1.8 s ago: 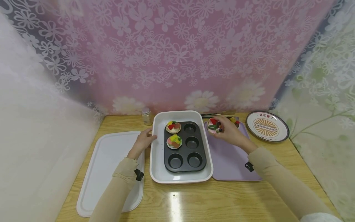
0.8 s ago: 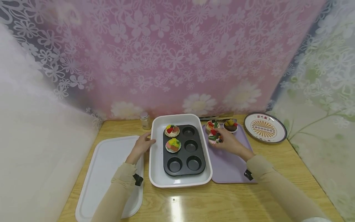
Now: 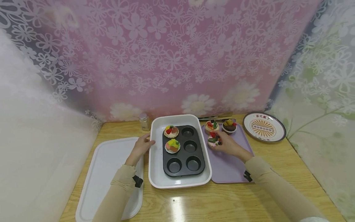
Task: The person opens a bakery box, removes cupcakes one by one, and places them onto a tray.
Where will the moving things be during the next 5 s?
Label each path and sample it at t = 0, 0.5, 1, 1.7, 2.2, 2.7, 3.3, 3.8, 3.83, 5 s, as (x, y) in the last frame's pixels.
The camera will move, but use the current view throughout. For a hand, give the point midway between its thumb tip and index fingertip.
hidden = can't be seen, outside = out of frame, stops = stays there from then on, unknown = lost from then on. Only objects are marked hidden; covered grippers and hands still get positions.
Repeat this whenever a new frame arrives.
cupcake with yellow, green and pink topping: (172, 146) (172, 146) (172, 146) (172, 146) (172, 146) (171, 146) (171, 147) (171, 146) (171, 146) (191, 126)
right hand: (215, 139) (217, 127) (198, 121) (178, 136) (173, 143) (172, 146) (174, 149) (173, 147) (173, 147) (190, 126)

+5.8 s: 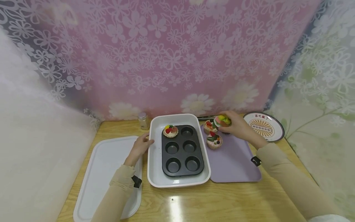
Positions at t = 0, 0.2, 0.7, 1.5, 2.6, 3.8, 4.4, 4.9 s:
cupcake with yellow, green and pink topping: (222, 121) (226, 124) (233, 131) (234, 138) (233, 141) stops
right hand: (222, 121) (226, 123) (233, 130) (234, 137) (229, 120) (175, 123) (172, 129) (171, 131)

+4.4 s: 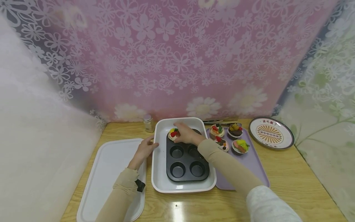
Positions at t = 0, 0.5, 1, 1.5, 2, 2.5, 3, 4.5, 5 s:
cream cupcake with red and yellow fruit: (175, 134) (175, 135) (174, 134) (174, 134) (174, 132) (180, 127) (191, 128) (228, 152) hidden
right hand: (177, 132) (176, 134) (177, 134) (178, 135) (177, 132) (182, 127) (193, 128) (228, 151) unknown

